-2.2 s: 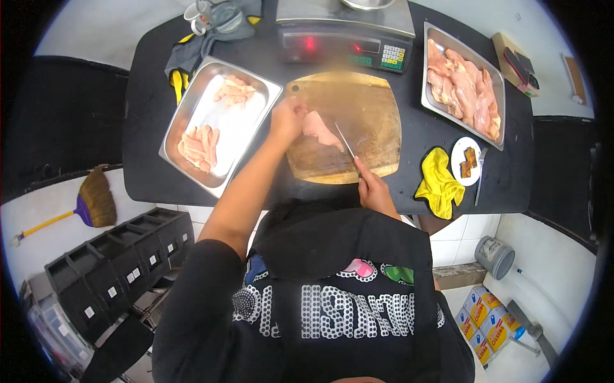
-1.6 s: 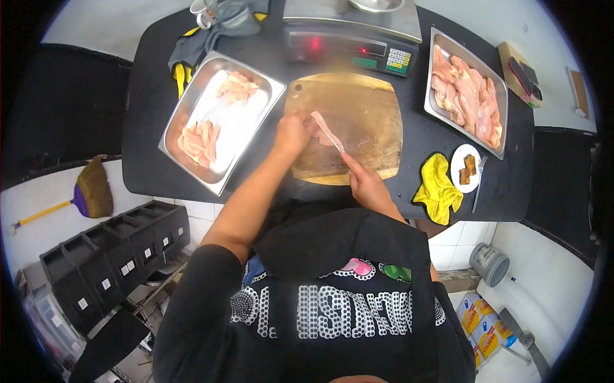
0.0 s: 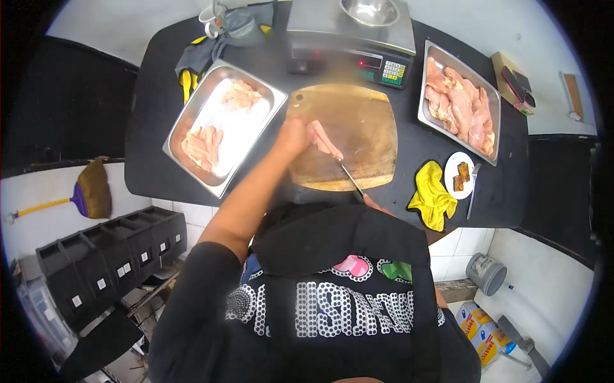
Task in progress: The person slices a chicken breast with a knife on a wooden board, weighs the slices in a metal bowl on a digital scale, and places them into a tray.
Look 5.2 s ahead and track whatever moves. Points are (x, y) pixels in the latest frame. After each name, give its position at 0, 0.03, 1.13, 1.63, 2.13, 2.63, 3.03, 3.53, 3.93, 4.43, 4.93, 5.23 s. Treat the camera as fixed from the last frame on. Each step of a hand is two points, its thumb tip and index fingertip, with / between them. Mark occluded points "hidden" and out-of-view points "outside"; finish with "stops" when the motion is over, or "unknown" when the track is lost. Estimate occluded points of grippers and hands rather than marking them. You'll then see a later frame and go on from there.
kitchen knife with dark handle: (353, 181) (352, 181) (353, 170) (348, 163) (341, 162) (336, 153) (334, 149) (348, 166) (377, 179) (376, 175) (373, 171) (371, 170)
long raw chicken strip: (326, 140) (326, 139) (323, 134) (322, 135) (323, 135) (322, 135) (321, 135) (320, 134) (324, 140) (320, 142) (366, 4) (365, 12)
tapered raw chicken piece: hidden hidden (312, 133) hidden hidden hidden hidden (307, 144) (301, 140) stops
left hand: (313, 133)/(310, 121) (314, 132)/(310, 119) (309, 137)/(295, 126) (313, 140)/(314, 127) (314, 138)/(314, 133) (309, 135)/(303, 128) (310, 135)/(300, 129) (306, 139)/(292, 132) (314, 128)/(316, 126) (309, 139)/(315, 133) (367, 8)/outside outside
right hand: (367, 217)/(364, 194) (368, 220)/(366, 197) (367, 203)/(363, 181) (360, 190)/(357, 168) (358, 190)/(350, 169) (351, 176)/(343, 159) (350, 171)/(340, 156) (368, 193)/(358, 174) (392, 215)/(389, 195) (385, 208)/(385, 189) (383, 202)/(383, 184) (380, 200)/(380, 182)

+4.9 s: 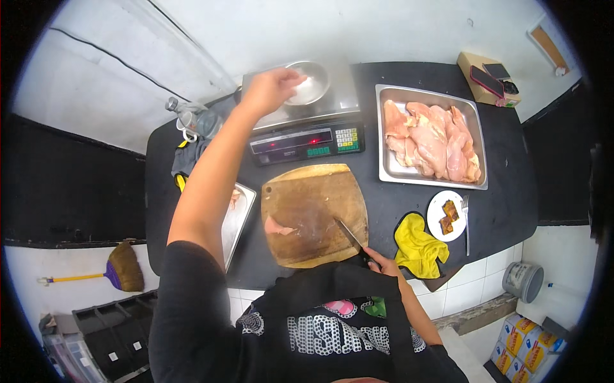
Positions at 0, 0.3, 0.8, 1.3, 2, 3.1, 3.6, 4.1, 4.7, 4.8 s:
kitchen knife with dark handle: (354, 238) (351, 238) (341, 240) (345, 241) (350, 235) (351, 247) (309, 242) (311, 243) (308, 237) (303, 229)
long raw chicken strip: (296, 80) (302, 87) (301, 91) (310, 80) hidden hidden hidden hidden hidden hidden
tapered raw chicken piece: (276, 227) (276, 227) (276, 227) (276, 227) (276, 227) (297, 221) stops
left hand: (295, 89)/(293, 77) (281, 74)/(283, 66) (295, 88)/(303, 85) (313, 82)/(308, 77) (175, 234)/(165, 229) (293, 213)/(291, 210) (293, 220)/(288, 216) (293, 218)/(290, 216) stops
right hand: (369, 265)/(367, 248) (365, 264)/(362, 248) (357, 265)/(352, 248) (358, 265)/(355, 246) (368, 258)/(363, 238) (365, 279)/(366, 261) (330, 267)/(321, 249) (331, 268)/(321, 249) (326, 260)/(314, 243) (321, 252)/(310, 235)

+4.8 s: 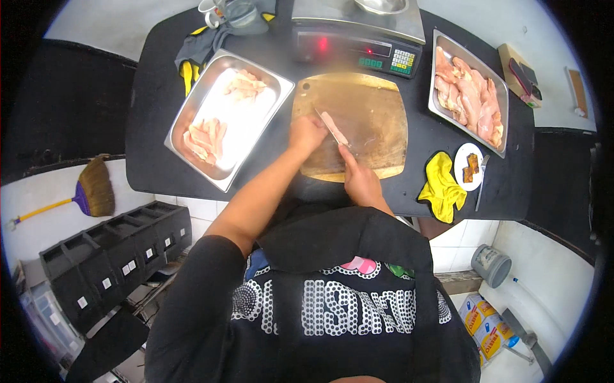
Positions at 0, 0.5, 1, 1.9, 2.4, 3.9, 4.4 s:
kitchen knife with dark handle: (336, 139) (353, 168) (374, 174) (376, 147) (372, 153) (378, 154) (370, 150)
left hand: (325, 129)/(319, 127) (321, 128)/(314, 129) (246, 82)/(244, 77) (360, 4)/outside outside (208, 114)/(198, 109) (453, 113)/(471, 113)
right hand: (349, 169)/(341, 147) (370, 210)/(366, 187) (385, 213)/(384, 194) (385, 179)/(383, 161) (381, 185)/(378, 168) (470, 133)/(473, 129) (369, 178)/(369, 159)

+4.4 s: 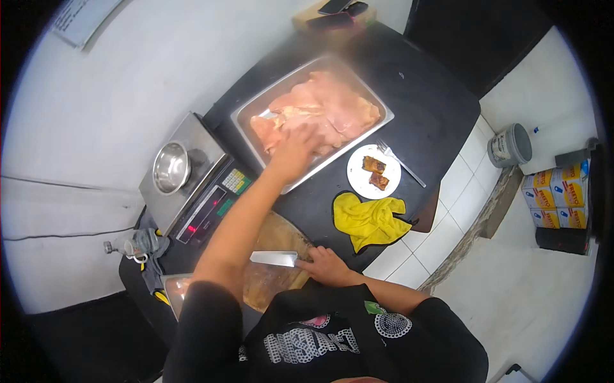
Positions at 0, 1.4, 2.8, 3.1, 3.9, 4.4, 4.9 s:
kitchen knife with dark handle: (288, 259) (316, 250) (319, 251) (310, 252) (332, 257) (320, 253) (324, 258)
whole raw chicken breast: (299, 142) (262, 249) (257, 260) (255, 256) (257, 258) (256, 256) (262, 255)
left hand: (313, 156)/(322, 137) (258, 243)/(248, 238) (242, 274)/(237, 264) (252, 264)/(239, 245) (259, 267)/(244, 251) (280, 273)/(276, 257) (254, 245)/(247, 242)
right hand: (311, 272)/(297, 262) (342, 269)/(338, 256) (346, 272)/(342, 257) (339, 273)/(335, 257) (354, 278)/(352, 262) (347, 275)/(344, 259) (348, 279)/(346, 263)

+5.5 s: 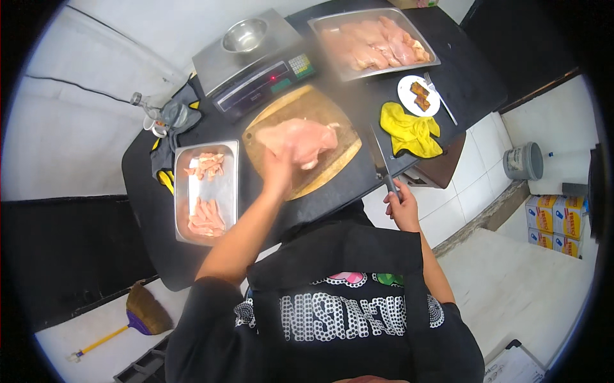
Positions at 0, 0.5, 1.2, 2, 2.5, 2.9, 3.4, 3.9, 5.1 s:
kitchen knife with dark handle: (382, 165) (365, 167) (347, 140) (350, 150) (354, 153) (359, 155) (363, 160) (371, 170) (365, 162)
whole raw chicken breast: (300, 141) (302, 156) (308, 154) (310, 154) (302, 155) stops
left hand: (296, 148)/(289, 140) (306, 132)/(296, 138) (327, 126)/(322, 124) (339, 124)/(335, 118) (308, 92)/(304, 92) (174, 145)/(168, 143) (284, 165)/(282, 161) (315, 163)/(303, 163) (305, 157)/(304, 139)
right hand: (389, 194)/(389, 181) (382, 197)/(379, 187) (364, 153)/(357, 141) (369, 169)/(363, 152) (380, 181)/(375, 166) (385, 182)/(380, 167) (383, 184)/(379, 167) (395, 188)/(389, 173) (386, 181)/(379, 171)

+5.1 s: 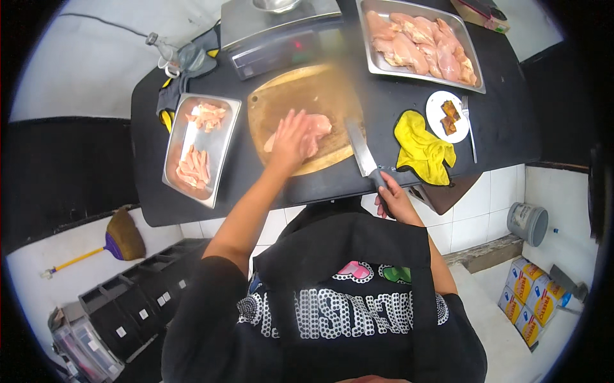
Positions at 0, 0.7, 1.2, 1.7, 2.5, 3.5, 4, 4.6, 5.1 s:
kitchen knife with dark handle: (366, 161) (345, 162) (338, 165) (339, 163) (322, 146) (317, 158) (310, 159) (303, 157) (297, 165)
left hand: (305, 137)/(309, 118) (314, 105)/(311, 87) unknown
right hand: (379, 189)/(377, 175) (351, 193)/(355, 173) (346, 197)/(348, 178) (346, 193)/(350, 174) (329, 172)/(333, 154) (327, 182)/(325, 171) (313, 184)/(315, 188) (301, 178)/(302, 183) (299, 187)/(298, 194)

